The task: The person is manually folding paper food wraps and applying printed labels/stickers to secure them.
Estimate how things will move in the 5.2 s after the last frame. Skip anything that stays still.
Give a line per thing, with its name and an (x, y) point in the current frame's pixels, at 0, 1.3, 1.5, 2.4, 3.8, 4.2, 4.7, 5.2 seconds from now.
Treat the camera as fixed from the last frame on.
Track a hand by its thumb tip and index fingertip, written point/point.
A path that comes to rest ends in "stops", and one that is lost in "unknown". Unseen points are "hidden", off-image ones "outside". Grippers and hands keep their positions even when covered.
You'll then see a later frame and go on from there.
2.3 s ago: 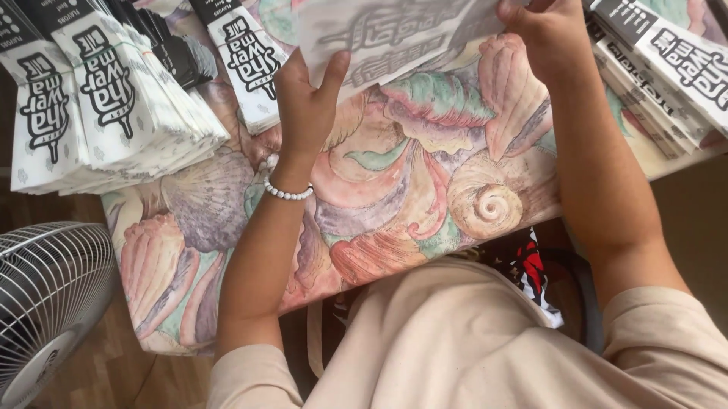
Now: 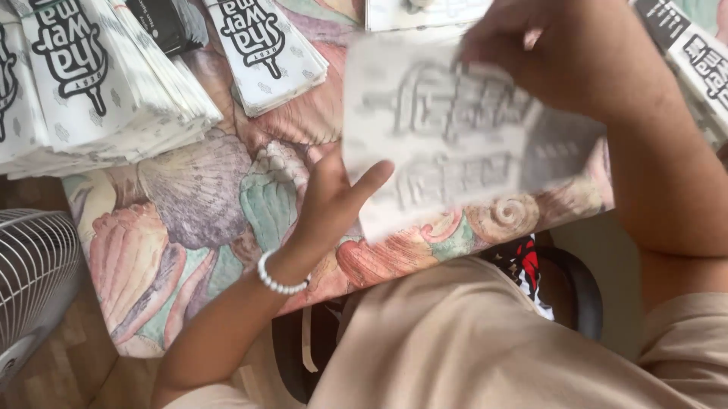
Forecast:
white printed shawarma paper wrapper: (461, 134) (456, 179) (454, 180) (449, 182) (456, 186) (450, 180) stops
left hand: (390, 165)/(389, 138) (362, 126)/(360, 132) (358, 128)/(360, 138) (383, 138)/(393, 121) (387, 152)/(415, 124) stops
right hand: (474, 48)/(467, 54) (453, 123)/(417, 119) (453, 126)/(410, 123) (440, 135)/(397, 129) (514, 131)/(476, 120) (558, 101)/(557, 118) (528, 113)/(514, 110) (481, 117)/(489, 131)

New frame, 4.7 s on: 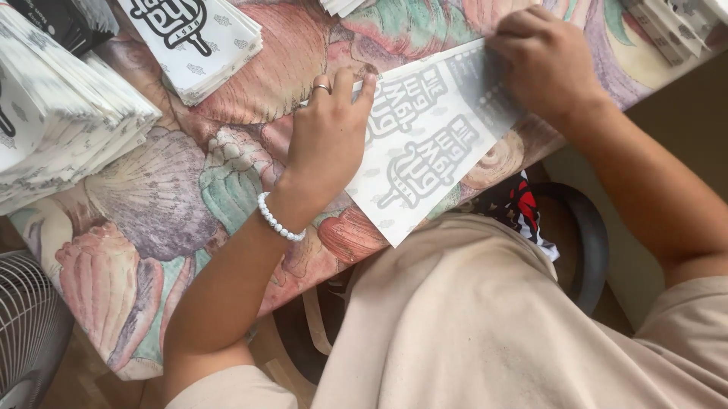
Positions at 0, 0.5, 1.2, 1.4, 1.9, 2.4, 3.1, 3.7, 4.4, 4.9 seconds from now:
white printed shawarma paper wrapper: (430, 127) (426, 132) (484, 17) outside (468, 98) (424, 101) (448, 92) (443, 99) (444, 93) (439, 100)
left hand: (344, 110)/(368, 78) (347, 113)/(369, 80) (431, 30)/(416, 31) (384, 20)/(388, 5) (356, 119)/(343, 55) (338, 104)/(340, 97) (365, 159)/(370, 157) (353, 157)/(359, 154) (355, 152)/(361, 153) (361, 156)/(369, 150)
right hand: (494, 42)/(478, 43) (443, 58)/(455, 72) (633, 4)/outside outside (475, 30)/(484, 26) unknown

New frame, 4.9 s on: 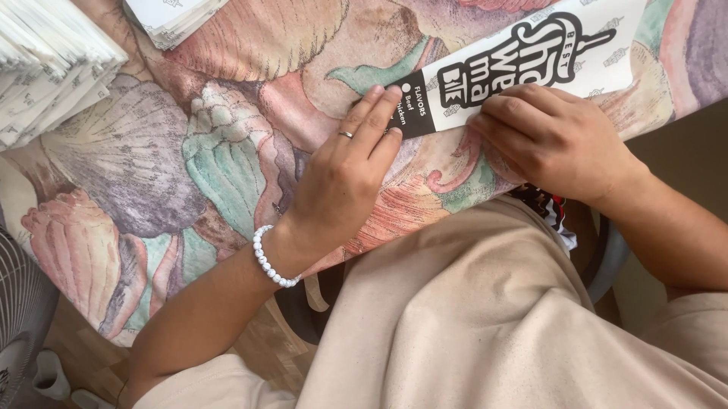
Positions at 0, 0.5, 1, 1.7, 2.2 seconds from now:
left hand: (389, 136)/(399, 129) (379, 134)/(391, 143) (379, 130)/(391, 139) (372, 130)/(390, 140) (378, 145)/(401, 131)
right hand: (484, 122)/(473, 116) (516, 116)/(505, 106) (528, 114)/(524, 102) (543, 108)/(531, 98) (475, 93)/(459, 77)

